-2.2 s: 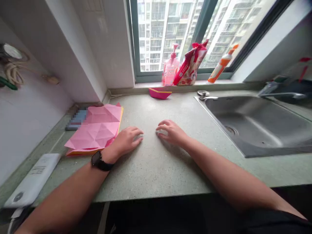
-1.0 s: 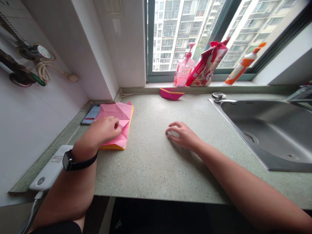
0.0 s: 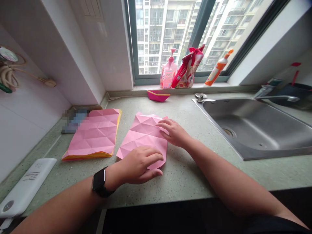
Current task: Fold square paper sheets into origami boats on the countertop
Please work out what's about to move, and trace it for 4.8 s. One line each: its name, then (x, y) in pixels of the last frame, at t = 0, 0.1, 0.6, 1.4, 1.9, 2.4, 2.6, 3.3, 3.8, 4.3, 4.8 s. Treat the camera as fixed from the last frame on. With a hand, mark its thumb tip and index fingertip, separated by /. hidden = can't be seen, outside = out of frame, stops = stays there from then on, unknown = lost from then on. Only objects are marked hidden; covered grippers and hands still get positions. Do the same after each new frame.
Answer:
creased pink paper sheet: (145, 138) (145, 138) (152, 139) (151, 136) (149, 132) (148, 127) (146, 129) (148, 130) (148, 134) stops
left hand: (162, 169)/(162, 163) (155, 159)/(158, 153) (147, 168)/(151, 150) (128, 142)/(140, 139) (127, 138)/(131, 141) (126, 127)/(125, 132) (125, 127)/(124, 124) (140, 139)/(140, 130) (149, 144)/(146, 130) stops
right hand: (160, 131)/(154, 128) (158, 135)/(154, 127) (159, 137)/(157, 130) (174, 139)/(162, 138) (168, 135)/(166, 137) (165, 131)/(164, 134) (164, 130)/(164, 132) (155, 140)/(149, 127) (154, 146)/(150, 133) (153, 147)/(150, 133) (163, 146)/(157, 127)

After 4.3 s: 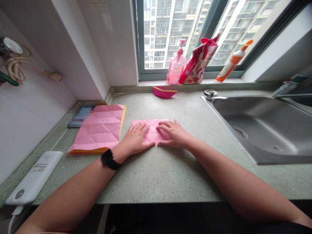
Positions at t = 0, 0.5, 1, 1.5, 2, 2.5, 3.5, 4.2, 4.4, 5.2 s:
left hand: (154, 144)/(150, 127) (154, 144)/(150, 127) (155, 144)/(150, 126) (153, 143)/(150, 126) (142, 144)/(143, 128) (130, 145)/(132, 127) (143, 137)/(143, 135) (142, 142)/(148, 140) (140, 136)/(145, 135) (145, 127)/(143, 130)
right hand: (157, 145)/(155, 130) (168, 144)/(162, 124) (170, 135)/(166, 123) (160, 142)/(158, 136) (161, 141)/(157, 135) (161, 141)/(157, 136) (166, 135)/(159, 135) (162, 137)/(156, 137) (164, 137)/(158, 130) (164, 128)/(161, 127)

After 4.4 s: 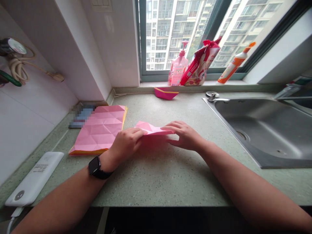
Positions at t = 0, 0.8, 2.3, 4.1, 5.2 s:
creased pink paper sheet: (154, 130) (156, 133) (155, 137) (152, 137) (151, 134)
left hand: (141, 137)/(147, 137) (147, 128)/(145, 132) (144, 135)/(143, 132) (144, 142)/(144, 145) (141, 135)/(145, 131)
right hand: (166, 139)/(160, 131) (166, 130)/(163, 128) (162, 146)/(159, 145) (172, 142)/(161, 139) (162, 136)/(160, 136)

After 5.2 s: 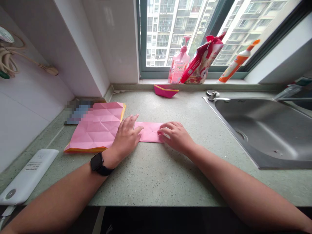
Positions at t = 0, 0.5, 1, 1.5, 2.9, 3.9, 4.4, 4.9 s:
creased pink paper sheet: (149, 132) (149, 132) (148, 133) (149, 132) (149, 133) (152, 133) (151, 131) (146, 126)
left hand: (139, 134)/(143, 129) (152, 152)/(157, 143) (154, 156)/(159, 143) (155, 156)/(159, 143) (135, 146)/(134, 147) (147, 150)/(144, 146) (144, 144)/(144, 138) (135, 132)/(143, 125)
right hand: (160, 135)/(158, 135) (158, 140)/(158, 135) (160, 140)/(158, 134) (160, 139)/(157, 129) (161, 140)/(156, 133) (163, 133)/(162, 132) (162, 135)/(156, 128) (163, 138)/(160, 137)

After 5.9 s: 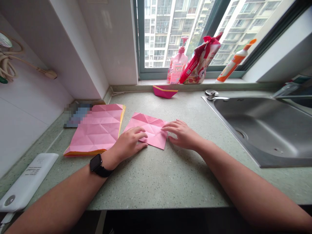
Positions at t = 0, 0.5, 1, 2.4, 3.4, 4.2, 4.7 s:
creased pink paper sheet: (147, 130) (147, 127) (150, 131) (149, 130) (149, 130) (151, 132) (153, 131)
left hand: (145, 141)/(147, 141) (145, 138)/(146, 141) (147, 145)/(150, 138) (153, 146)/(156, 141) (152, 158)/(156, 147) (143, 152)/(150, 141) (138, 146)/(148, 143)
right hand: (169, 137)/(160, 133) (166, 136)/(161, 137) (166, 132)/(162, 129) (162, 138)/(158, 139) (171, 129)/(169, 131) (162, 138)/(162, 140) (164, 137)/(166, 136)

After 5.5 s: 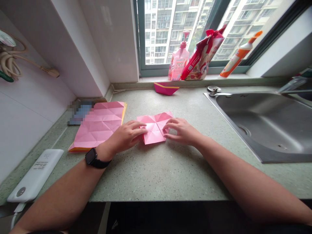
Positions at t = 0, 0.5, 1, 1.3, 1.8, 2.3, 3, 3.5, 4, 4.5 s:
left hand: (142, 134)/(148, 133) (139, 134)/(149, 131) (140, 135)/(144, 134) (138, 138)/(147, 142) (140, 138)/(144, 138) (141, 132)/(140, 133) (147, 132)/(142, 126) (150, 151)/(155, 143) (150, 155)/(155, 145) (147, 147)/(152, 142)
right hand: (163, 137)/(164, 133) (163, 137)/(162, 133) (162, 142)/(157, 136) (161, 144)/(154, 139) (162, 145)/(155, 141) (162, 146)/(155, 141) (160, 146)/(153, 139) (159, 145)/(154, 138) (159, 145)/(154, 141) (158, 144)/(154, 141)

